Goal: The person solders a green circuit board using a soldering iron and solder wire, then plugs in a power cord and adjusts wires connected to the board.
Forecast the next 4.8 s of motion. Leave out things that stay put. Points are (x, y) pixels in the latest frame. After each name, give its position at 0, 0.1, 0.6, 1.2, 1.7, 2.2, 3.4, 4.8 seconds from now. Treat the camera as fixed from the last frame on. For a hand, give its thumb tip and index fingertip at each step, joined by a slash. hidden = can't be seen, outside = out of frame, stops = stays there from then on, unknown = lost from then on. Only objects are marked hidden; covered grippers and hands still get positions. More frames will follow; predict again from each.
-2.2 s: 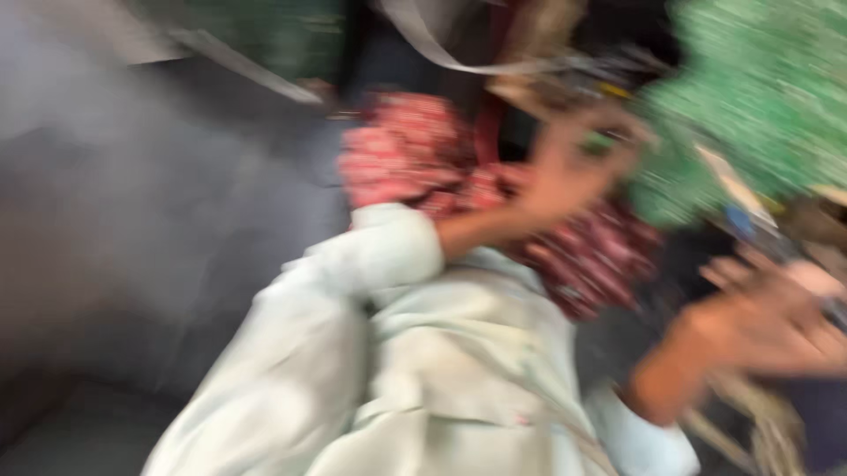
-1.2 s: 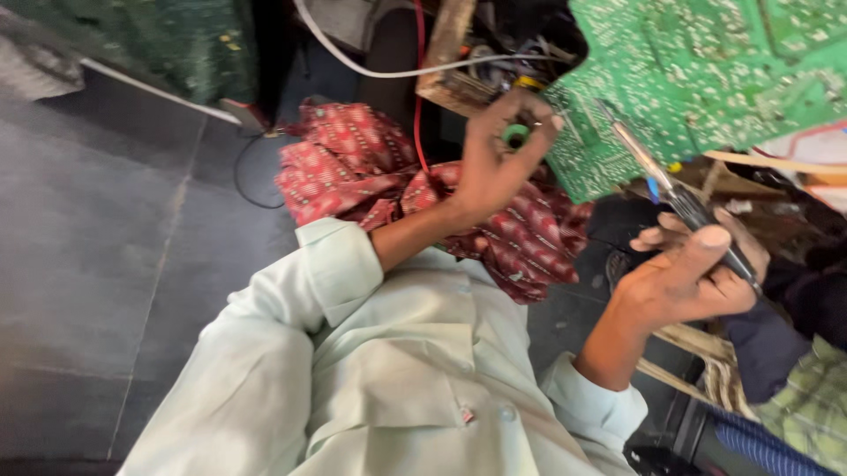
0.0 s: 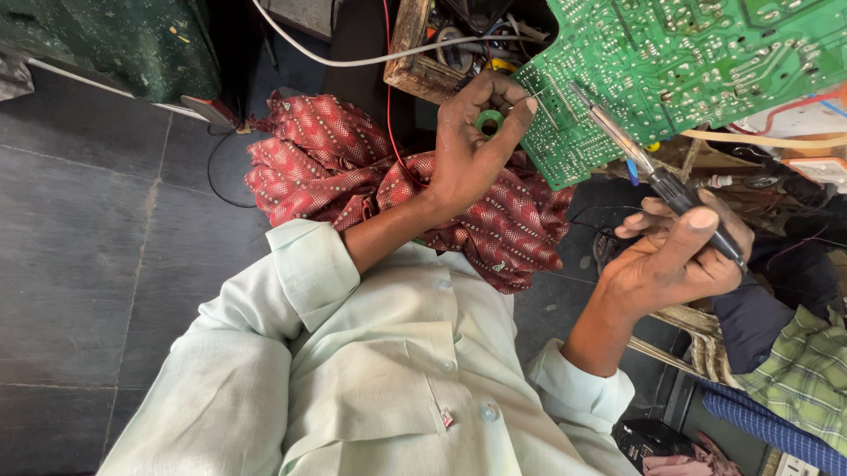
soldering iron with black handle: (659, 178) (659, 180) (649, 184) (651, 190) (652, 195) (672, 202) (707, 221) (705, 208)
small green spool of solder wire: (488, 122) (488, 123) (489, 132) (494, 142) (492, 145) (487, 143) (491, 145) (495, 147)
left hand: (530, 106)/(520, 111) (529, 107)/(520, 112) (529, 117)/(521, 120) (533, 127)/(526, 126) (532, 130)/(526, 128) (529, 124)/(522, 128) (532, 126)/(523, 131) (535, 127)/(525, 134)
right hand: (706, 217)/(705, 199) (703, 220)/(704, 200) (692, 221)/(693, 201) (701, 230)/(688, 209) (699, 234)/(688, 216) (729, 250)/(710, 230) (761, 267)/(748, 247) (729, 255)/(758, 238)

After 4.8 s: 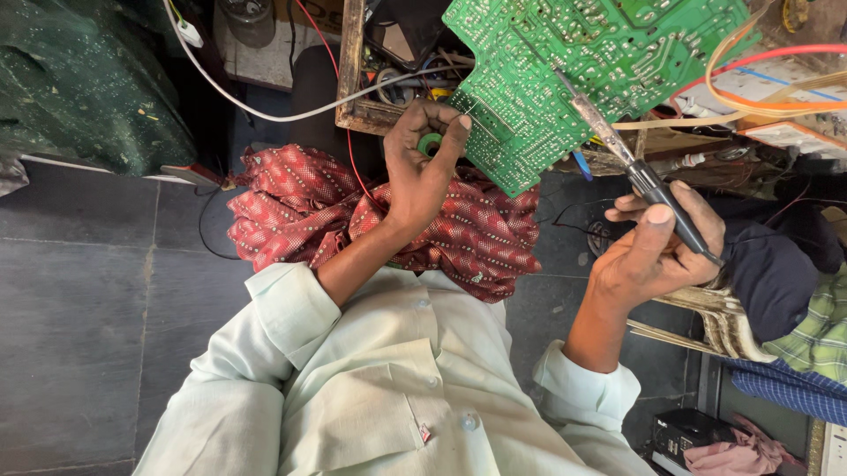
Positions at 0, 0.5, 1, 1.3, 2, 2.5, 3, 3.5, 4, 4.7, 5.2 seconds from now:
soldering iron with black handle: (635, 169) (635, 168) (655, 176) (659, 178) (657, 177) (658, 177) (654, 177) (658, 180) (649, 134) (671, 113) (656, 122)
small green spool of solder wire: (430, 144) (430, 144) (429, 142) (429, 142) (428, 142) (428, 141) (425, 141) (421, 140) (408, 86) (402, 47) (398, 19)
large green circuit board: (582, 58) (582, 58) (582, 58) (582, 58) (582, 58) (582, 58) (582, 58) (582, 58) (583, 37) (584, 2) (579, 1)
left hand: (463, 120)/(456, 128) (463, 119)/(457, 126) (463, 119)/(456, 125) (462, 119)/(456, 126) (462, 118)/(456, 126) (461, 119)/(456, 125) (460, 119)/(452, 125) (455, 114)/(449, 121) (447, 61)/(439, 60) (446, 8)/(433, 16) (443, 0)/(434, 9)
right hand: (665, 209)/(690, 189) (665, 211)/(687, 191) (687, 222)/(707, 202) (694, 225)/(716, 202) (690, 222)/(712, 200) (691, 224)/(715, 202) (685, 223)/(713, 200) (697, 230)/(715, 204) (692, 188)/(677, 152) (712, 160)/(679, 127) (704, 174)/(709, 143)

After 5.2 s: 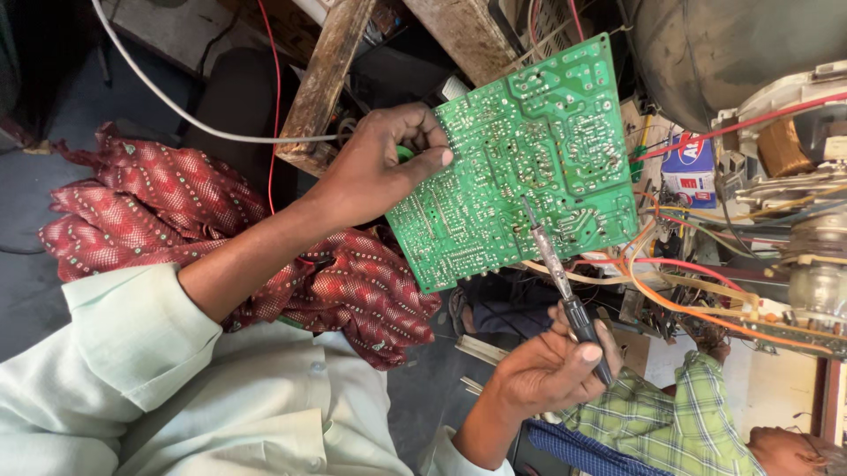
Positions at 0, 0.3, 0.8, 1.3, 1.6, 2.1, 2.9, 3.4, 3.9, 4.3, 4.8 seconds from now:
soldering iron with black handle: (569, 299) (564, 310) (558, 305) (554, 305) (556, 306) (573, 300) (600, 315) (604, 325) (600, 321) stops
right hand: (596, 351)/(598, 326) (582, 363)/(584, 346) (580, 353)/(584, 330) (576, 351)/(586, 333) (575, 353)/(587, 335) (602, 349)/(618, 328) (634, 371)/(641, 347) (637, 383)/(641, 358) (633, 379)/(639, 355) stops

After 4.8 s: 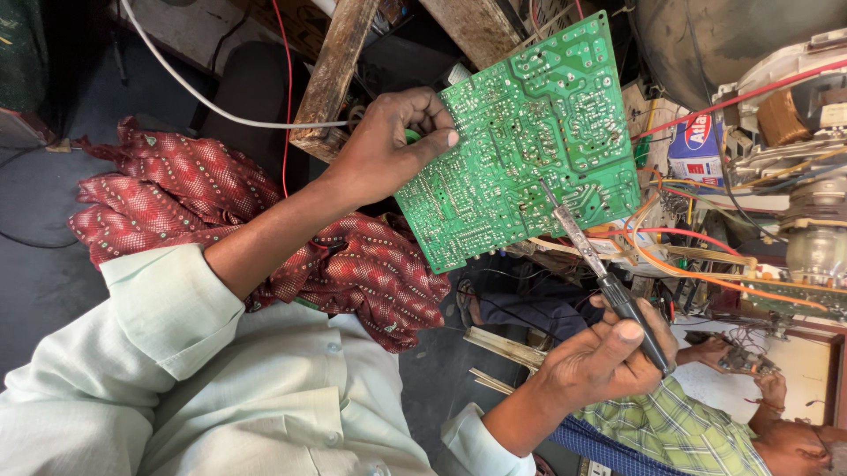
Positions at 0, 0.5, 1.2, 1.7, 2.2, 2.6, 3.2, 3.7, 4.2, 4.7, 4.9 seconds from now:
soldering iron with black handle: (606, 278) (604, 277) (604, 276) (603, 275) (604, 283) (640, 384) (576, 346) (543, 311) (529, 285) (504, 278) (505, 278)
small green spool of solder wire: (413, 135) (412, 134) (411, 135) (412, 134) (413, 137) (413, 166) (413, 212) (412, 200) (419, 191) (439, 281) (446, 295)
large green circuit board: (524, 147) (524, 146) (525, 145) (526, 145) (526, 147) (519, 166) (498, 197) stops
left hand: (456, 138)/(446, 140) (455, 138)/(444, 142) (453, 138)/(446, 140) (454, 138)/(445, 140) (455, 139)/(445, 141) (458, 157)/(447, 157) (444, 192)/(441, 185) (451, 203)/(453, 196) (457, 194)/(461, 189) (464, 290)/(466, 291) (479, 312)/(487, 306)
right hand: (637, 329)/(645, 309) (635, 327)/(641, 306) (633, 327)/(640, 307) (632, 326)/(639, 306) (635, 339)/(639, 317) (676, 387)/(660, 380) (580, 361)/(575, 352) (563, 344)/(573, 327) (542, 320)/(559, 304) (505, 325)/(518, 313) (497, 310)/(521, 311)

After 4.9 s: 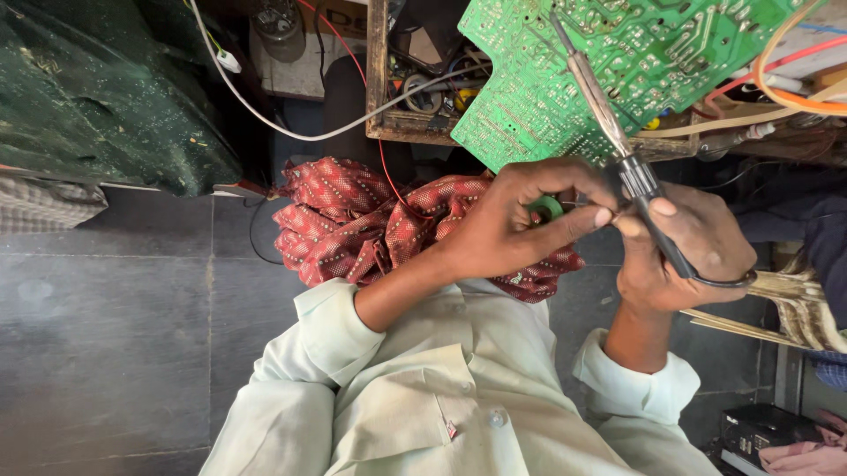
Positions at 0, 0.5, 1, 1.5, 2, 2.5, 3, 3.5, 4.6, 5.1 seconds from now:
soldering iron with black handle: (630, 163) (693, 145) (668, 155) (663, 151) (661, 151) (664, 150) (664, 150) (665, 150) (680, 153) (709, 120)
small green spool of solder wire: (545, 209) (479, 145) (470, 116) (472, 114) (469, 113) (474, 112) (465, 109) (462, 109) (476, 117) (475, 115)
left hand: (599, 219)/(609, 208) (525, 130)/(528, 125) (511, 87)/(510, 82) (513, 87)/(511, 79) (511, 85)/(509, 78) (514, 83)/(512, 77) (508, 80)/(506, 73) (505, 81)/(505, 74) (517, 95)/(514, 88) (518, 91)/(514, 88)
right hand: (630, 210)/(666, 201) (703, 205)/(747, 179) (715, 196)/(746, 168) (700, 198)/(738, 164) (695, 203)/(736, 167) (698, 195)/(730, 160) (699, 200)/(736, 168) (703, 200)/(742, 165) (721, 195)/(761, 159) (771, 153)/(782, 125)

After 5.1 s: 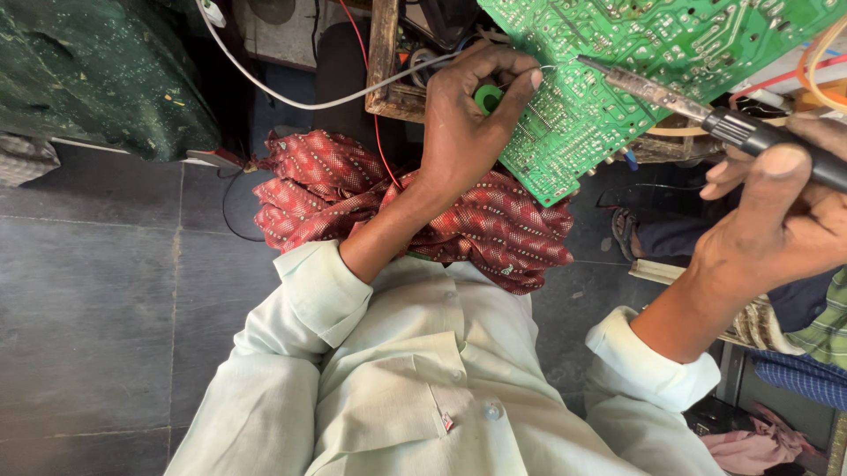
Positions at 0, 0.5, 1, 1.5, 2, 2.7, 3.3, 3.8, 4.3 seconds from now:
small green spool of solder wire: (488, 98) (489, 94) (467, 86) (468, 87) (475, 90) (494, 96) (468, 82) stops
left hand: (536, 77)/(531, 73) (537, 70)/(533, 69) (513, 57)/(513, 53) (515, 58)/(515, 55) (524, 66)/(521, 62) (541, 76)/(539, 67) (515, 56)/(514, 50) stops
right hand: (776, 160)/(785, 134) (788, 157)/(792, 130) (790, 160)/(796, 133) (787, 165)/(795, 141) (779, 177)/(795, 144) (773, 174)/(794, 144) (781, 176)/(792, 145) (769, 179)/(791, 146) (772, 177)/(787, 148)

